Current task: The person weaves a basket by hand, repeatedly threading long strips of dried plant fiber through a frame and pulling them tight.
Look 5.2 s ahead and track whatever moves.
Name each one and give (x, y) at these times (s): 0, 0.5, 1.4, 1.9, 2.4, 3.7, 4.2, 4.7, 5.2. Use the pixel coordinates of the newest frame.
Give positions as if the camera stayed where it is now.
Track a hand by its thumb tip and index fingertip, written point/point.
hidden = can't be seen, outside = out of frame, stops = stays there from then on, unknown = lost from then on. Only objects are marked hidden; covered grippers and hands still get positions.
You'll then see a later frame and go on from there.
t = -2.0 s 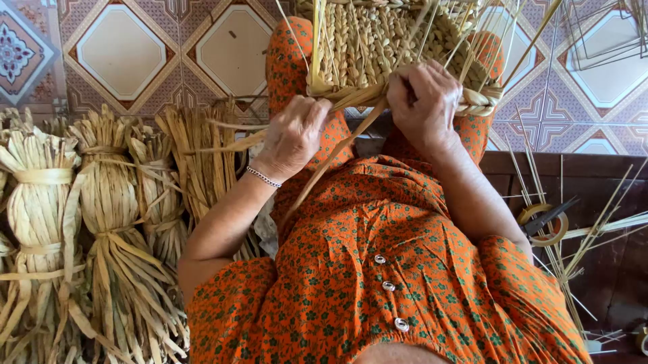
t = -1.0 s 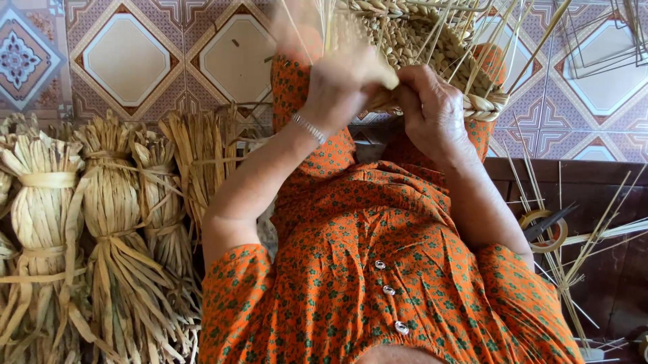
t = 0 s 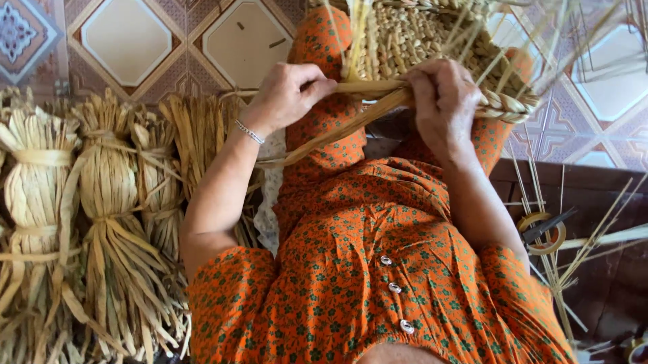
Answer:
partly woven basket on a frame: (435, 53) (383, 52) (382, 44) (403, 43) (412, 48) (428, 52) (435, 48) stops
long dried fiber strip: hidden hidden (196, 146) (192, 118) (102, 87) (213, 125) (288, 47) (292, 80) (320, 92)
long dried fiber strip: (339, 88) (297, 93) (295, 97) (304, 93) (302, 94) (322, 99) (263, 104) hidden hidden
left hand: (333, 85)/(324, 88) (181, 117)/(184, 115) (176, 101)/(177, 100) (191, 43)/(189, 47) (203, 15)/(199, 9) (312, 96)/(313, 90) (366, 59)/(367, 46) (353, 114)/(357, 74) (325, 94)/(323, 89)
right hand: (418, 71)/(418, 74) (389, 76)/(392, 71) (390, 78)/(390, 79) (402, 80)/(401, 78) (401, 85)/(401, 85) (387, 98)/(380, 78) (394, 82)/(397, 74) (376, 77)/(374, 74) (390, 67)/(393, 70)

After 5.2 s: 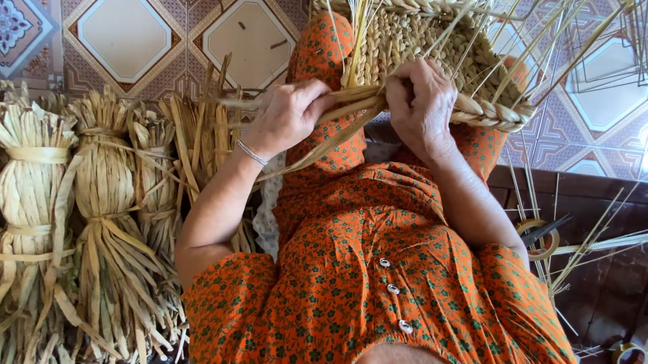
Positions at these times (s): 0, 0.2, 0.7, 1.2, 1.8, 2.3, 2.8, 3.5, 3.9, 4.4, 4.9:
long dried fiber strip: (324, 99) (328, 92) (308, 92) (293, 89) (295, 97) hidden hidden hidden hidden hidden hidden
left hand: (328, 101)/(327, 96) (325, 85)/(323, 73) (300, 74)/(280, 77) (320, 167)/(309, 137) (255, 86)/(253, 78) (348, 48)/(356, 22) (271, 79)/(269, 74) (198, 56)/(232, 66) (179, 71)/(204, 82) (322, 126)/(319, 126) (323, 57)/(307, 37)
right hand: (394, 77)/(397, 81) (393, 75)/(398, 78) (375, 99)/(390, 82) (376, 81)/(375, 80) (368, 80)/(371, 60) (340, 89)/(357, 87) (345, 70)/(357, 69) (340, 74)/(354, 76) (341, 75)/(356, 75) (345, 74)/(350, 72) (351, 82)/(360, 71)

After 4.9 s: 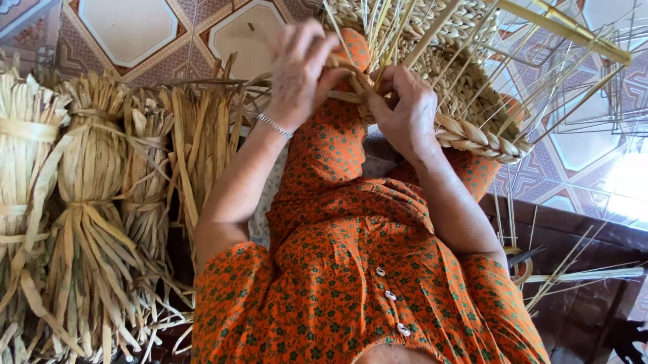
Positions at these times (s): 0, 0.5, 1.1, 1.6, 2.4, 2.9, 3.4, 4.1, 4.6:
partly woven basket on a frame: (456, 81) (479, 46) (424, 52) (416, 58) (424, 50) (414, 50) (416, 45) (412, 45) (423, 47)
left hand: (350, 66)/(339, 45) (299, 56)/(294, 63) (326, 39)/(301, 4) (276, 32)/outside (471, 98)/(472, 100) (439, 86)/(451, 89) (466, 143)/(489, 123) (469, 85)/(472, 72) (443, 73)/(454, 65)
right hand: (373, 92)/(384, 83) (622, 44)/(636, 48) (530, 102)/(552, 80) (507, 118)/(510, 109) (507, 107)/(511, 100) (499, 98)/(496, 107) (496, 88)/(497, 80) (501, 106)/(502, 95) (489, 102)/(490, 100)

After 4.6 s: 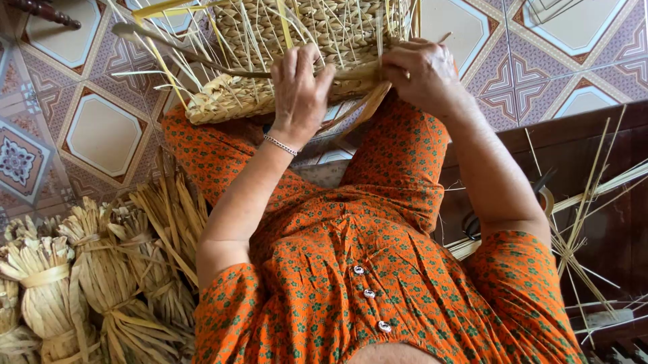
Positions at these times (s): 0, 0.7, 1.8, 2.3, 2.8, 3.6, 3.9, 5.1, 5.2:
partly woven basket on a frame: (294, 59) (295, 60) (295, 62) (297, 63) (300, 59) (301, 58) (304, 61) (308, 64) (306, 66)
left hand: (329, 67)/(329, 58) (355, 102)/(356, 89) (370, 114)/(371, 98) (322, 98)/(321, 100) (325, 130)/(320, 114) (347, 64)/(347, 36) (317, 64)/(332, 67) (297, 201)/(303, 182) (253, 177)/(254, 164)
right hand: (382, 70)/(384, 67) (380, 67)/(370, 58) (374, 72)/(369, 59) (368, 62)/(375, 63) (353, 58)/(354, 49) (372, 71)/(367, 67) (367, 64)/(364, 60) (361, 65)/(368, 68) (359, 63)/(365, 52)

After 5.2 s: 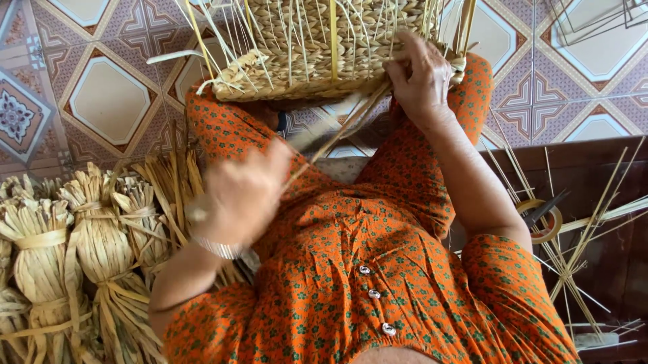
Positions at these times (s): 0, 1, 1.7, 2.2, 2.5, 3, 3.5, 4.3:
partly woven basket on a frame: (334, 53) (332, 47) (329, 48) (336, 50) (331, 58) (320, 59) (346, 52) (340, 51)
long dried fiber strip: hidden hidden hidden hidden hidden (173, 207) (183, 156) (269, 106)
left hand: (270, 158)/(273, 146) (361, 84)/(363, 80) (341, 85)/(341, 63) (338, 86)/(338, 82) (274, 121)/(267, 127) (168, 153)/(166, 152) (235, 79)/(231, 76) (367, 84)/(364, 72)
right hand: (388, 56)/(397, 45) (387, 66)/(382, 58) (373, 71)/(372, 64) (389, 56)/(386, 55) (396, 64)/(393, 66) (379, 71)/(380, 71) (396, 76)/(393, 70) (386, 61)/(392, 51)

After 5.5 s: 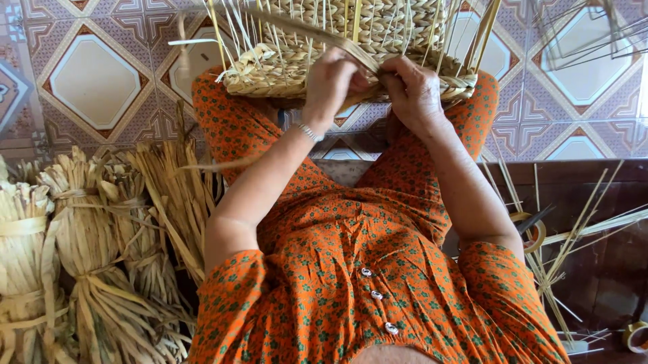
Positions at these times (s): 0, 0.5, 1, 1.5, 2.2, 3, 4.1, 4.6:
partly woven basket on a frame: (352, 53) (352, 57) (336, 67) (323, 57) (324, 54) (354, 58) stops
long dried fiber strip: (304, 30) (267, 60) (273, 94) (277, 119) (280, 120) (249, 107) (242, 113) (245, 111)
long dried fiber strip: hidden hidden hidden (188, 168) (164, 158) (250, 118) (258, 35) (263, 49)
left hand: (356, 59)/(364, 63) (320, 78)/(321, 70) (298, 174)/(296, 160) (161, 129)/(161, 132) (141, 94)/(150, 94) (367, 79)/(368, 78) (347, 96)/(347, 88) (335, 67)/(343, 63)
right hand: (386, 75)/(383, 69) (376, 77)/(373, 76) (374, 76)/(371, 71) (368, 79)/(369, 78) (372, 86)/(370, 78) (384, 102)/(390, 96) (369, 76)/(372, 71) (367, 95)/(372, 74)

